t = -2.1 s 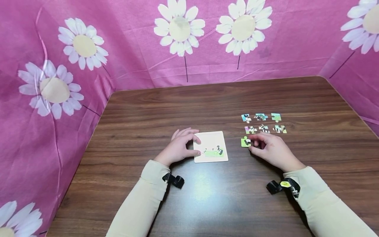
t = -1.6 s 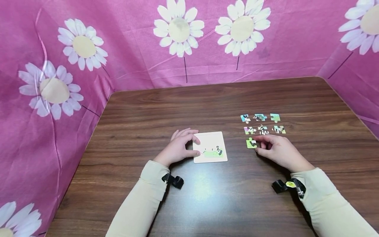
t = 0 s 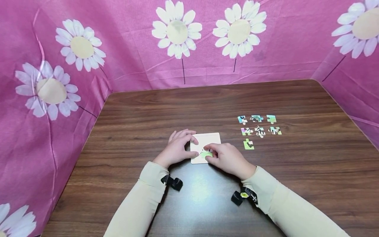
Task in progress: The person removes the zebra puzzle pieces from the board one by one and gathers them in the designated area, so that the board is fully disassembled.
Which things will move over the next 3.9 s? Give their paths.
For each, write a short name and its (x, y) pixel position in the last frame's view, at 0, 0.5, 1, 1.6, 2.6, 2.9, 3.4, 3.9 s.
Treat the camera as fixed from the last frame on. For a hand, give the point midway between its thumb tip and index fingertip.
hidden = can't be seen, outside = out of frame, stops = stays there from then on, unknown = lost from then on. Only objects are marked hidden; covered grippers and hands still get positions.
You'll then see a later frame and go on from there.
green edge puzzle piece with zebra hooves: (206, 155) (205, 154) (204, 154) (205, 154) (205, 148) (209, 147) (219, 151) (238, 149)
right hand: (209, 155) (207, 156) (206, 157) (206, 156) (206, 149) (208, 149) (220, 153) (240, 149)

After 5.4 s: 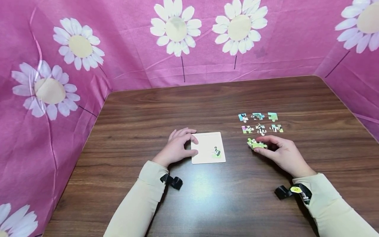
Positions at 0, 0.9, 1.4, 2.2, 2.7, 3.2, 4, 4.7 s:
green corner puzzle piece with black patch: (250, 142) (250, 142) (250, 142) (250, 142) (250, 142) (247, 139) (242, 136) (242, 136)
green edge puzzle piece with zebra hooves: (258, 145) (259, 146) (264, 142) stops
right hand: (261, 146) (261, 147) (267, 143) (272, 142) (271, 141) (246, 152) (223, 152) (220, 154)

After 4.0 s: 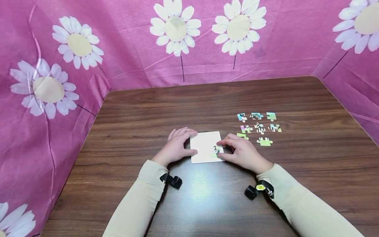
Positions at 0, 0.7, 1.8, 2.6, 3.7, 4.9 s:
green corner puzzle piece with zebra stripes: (216, 151) (215, 152) (214, 146) (222, 145) (247, 144) (275, 139)
right hand: (222, 152) (219, 153) (221, 148) (229, 146) (257, 143) (287, 137)

